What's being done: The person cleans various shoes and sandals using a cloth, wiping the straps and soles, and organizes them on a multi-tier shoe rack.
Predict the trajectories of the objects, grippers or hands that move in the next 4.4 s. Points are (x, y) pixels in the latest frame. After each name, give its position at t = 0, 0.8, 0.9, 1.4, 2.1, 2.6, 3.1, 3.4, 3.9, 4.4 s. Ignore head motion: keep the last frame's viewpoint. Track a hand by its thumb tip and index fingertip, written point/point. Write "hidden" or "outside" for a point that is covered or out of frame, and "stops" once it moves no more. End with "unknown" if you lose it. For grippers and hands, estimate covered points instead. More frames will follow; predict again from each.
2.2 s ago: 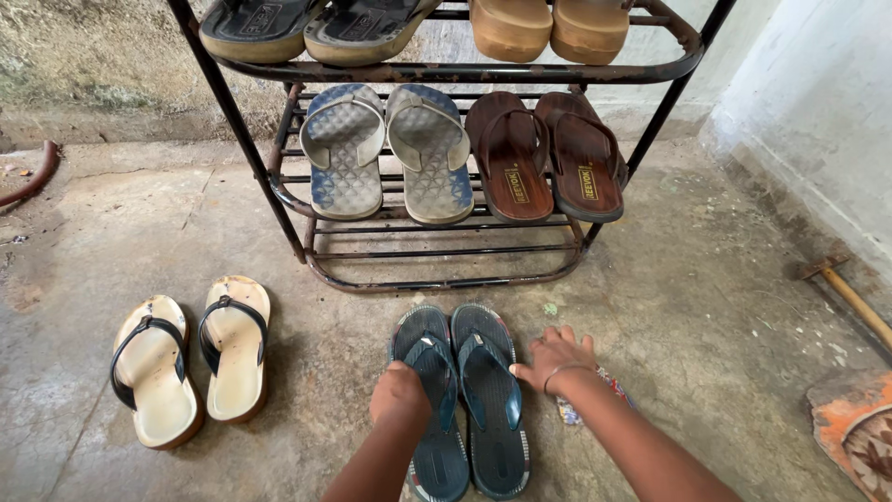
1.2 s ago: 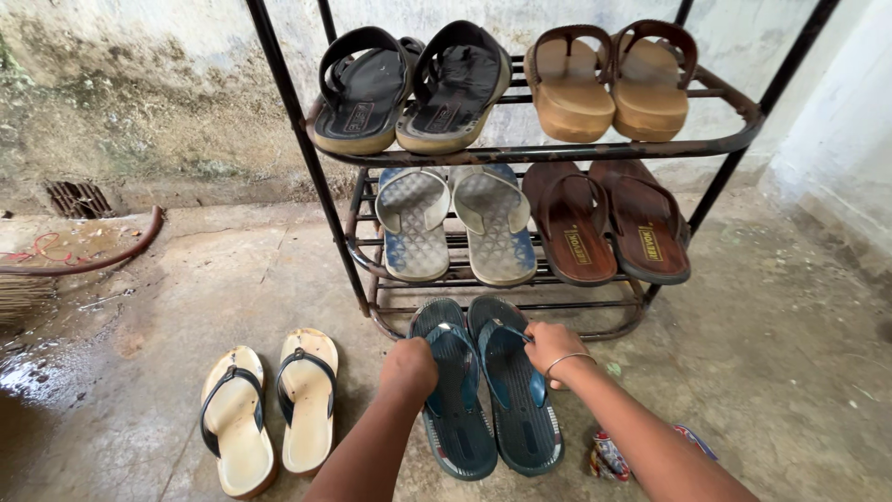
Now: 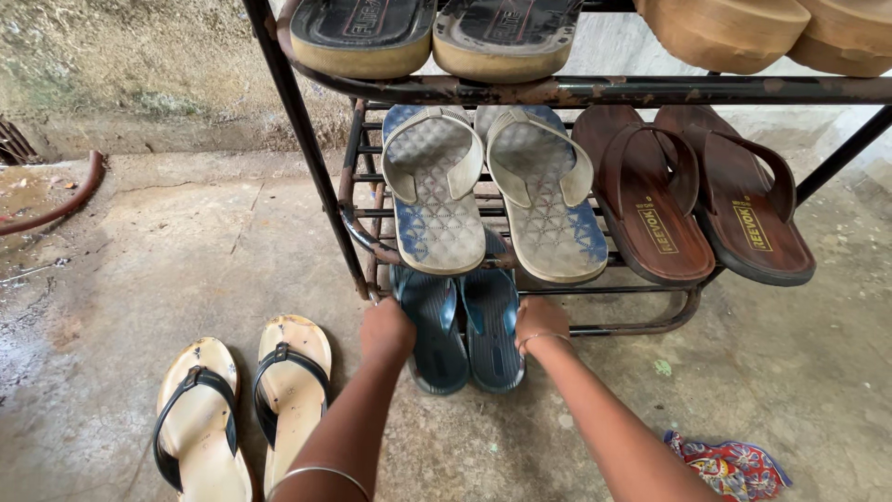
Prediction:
teal flip-flop: (433, 323) (420, 297) stops
teal flip-flop: (493, 321) (487, 299) stops
cream sandal with dark straps: (201, 425) (188, 423) (193, 419) (234, 410) (430, 460) (515, 476) (520, 469) stops
cream sandal with dark straps: (294, 402) (287, 406) (290, 403) (309, 398) (522, 472) (589, 475) (579, 468) (582, 470) (653, 416) (671, 415)
colorful patterned cloth: (728, 469) (728, 469) (728, 469) (728, 469) (728, 469) (728, 469) (685, 469) (709, 446) (769, 326) outside
left hand: (396, 315)/(396, 311) (254, 393)/(203, 396) (276, 401)/(212, 405) (281, 389)/(259, 389) (481, 432)/(465, 422) (550, 440)/(541, 435) (563, 408)/(552, 390) (565, 411)/(563, 400) (697, 404)/(652, 366) (700, 348)/(681, 352)
right hand: (516, 317)/(524, 320) (307, 402)/(324, 355) (304, 409)/(319, 355) (342, 387)/(342, 364) (563, 455)/(559, 462) (625, 458)/(618, 446) outside/(677, 436) (711, 452)/(722, 403) (834, 354)/(881, 302) outside

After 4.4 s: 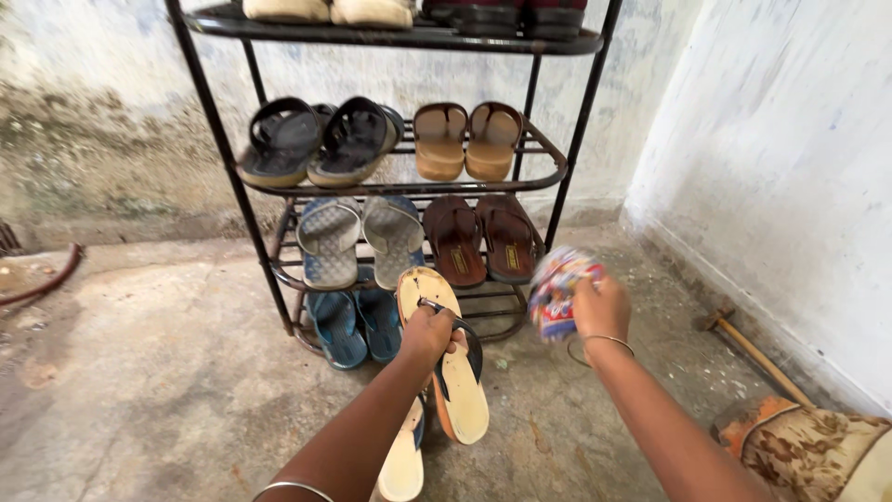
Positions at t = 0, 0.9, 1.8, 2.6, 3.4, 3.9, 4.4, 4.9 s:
cream sandal with dark straps: (445, 356) (402, 347) (378, 325) (395, 320) (416, 333) (400, 323) (401, 318) (417, 322)
colorful patterned cloth: (560, 290) (520, 248) (517, 278) (509, 298) (517, 258) (557, 291) (552, 319) (493, 352)
left hand: (447, 316)/(448, 324) (396, 279)/(413, 302) (362, 260)/(376, 278) (385, 280)/(387, 286) (399, 285)/(412, 286) (362, 269)/(373, 274) (365, 274)/(376, 279) (408, 265)/(415, 269)
right hand: (578, 285)/(581, 292) (549, 248)/(532, 223) (539, 293)/(517, 269) (530, 288)/(507, 281) (541, 258)/(529, 228) (574, 317)/(584, 279) (529, 316)/(543, 300) (525, 338)/(520, 303)

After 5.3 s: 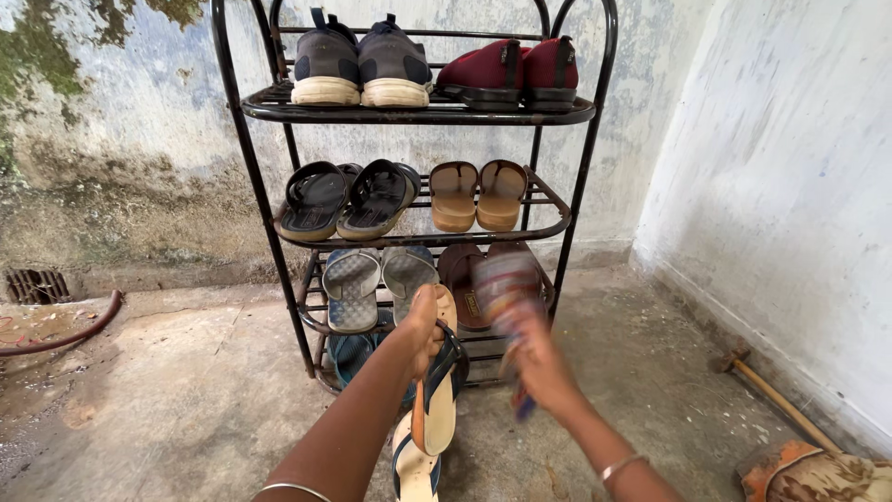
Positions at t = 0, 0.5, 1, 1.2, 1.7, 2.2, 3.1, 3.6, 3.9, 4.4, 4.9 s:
cream sandal with dark straps: (414, 467) (414, 467) (414, 467) (414, 467) (414, 467) (430, 473) (451, 424) (444, 388) (432, 386) (448, 396) (452, 406)
cream sandal with dark straps: (436, 371) (430, 360) (429, 381) (451, 408) (510, 472) stops
colorful patterned cloth: (510, 314) (488, 418) (538, 377) (522, 423) (556, 482) (552, 470) (518, 380) (535, 347) (537, 382) (568, 367) (528, 385)
left hand: (439, 291)/(449, 313) (403, 281)/(414, 313) (412, 328)/(417, 338) (438, 353)/(438, 359) (503, 423)/(505, 435) (441, 440)/(421, 423) (464, 398)/(464, 406) (428, 345)/(436, 358) (434, 336)/(422, 341) (440, 342)/(440, 352) (443, 358)/(456, 378)
right hand: (540, 325)/(552, 292) (504, 404)/(477, 404) (555, 388)/(542, 384) (529, 400)/(519, 382) (520, 454)/(529, 451) (531, 451)/(536, 445) (549, 372)/(543, 358) (553, 388)/(546, 362) (558, 394)/(536, 387) (581, 386)/(591, 355) (519, 422)/(515, 400)

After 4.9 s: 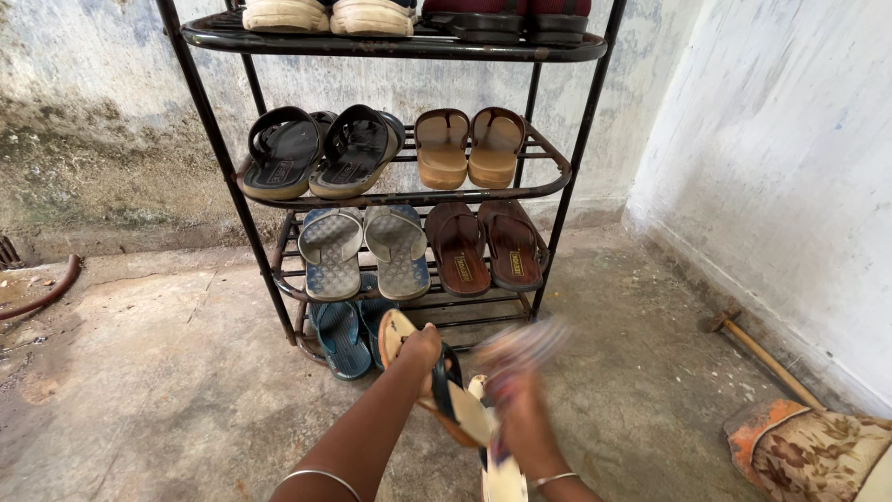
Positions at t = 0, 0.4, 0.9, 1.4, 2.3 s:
cream sandal with dark straps: (438, 381) (431, 388) (440, 418) (448, 426) (446, 342)
cream sandal with dark straps: (502, 467) (502, 467) (502, 467) (501, 445) (488, 348)
colorful patterned cloth: (519, 356) (506, 443) (579, 393) (581, 408) (581, 408)
left hand: (426, 327)/(441, 348) (427, 326)/(433, 340) (451, 369)/(442, 382) (442, 429)/(416, 410) (431, 353)/(422, 350)
right hand: (509, 393)/(504, 371) (536, 424)/(518, 431) (571, 396)/(574, 380) (521, 457)/(534, 459) (505, 341)/(511, 348)

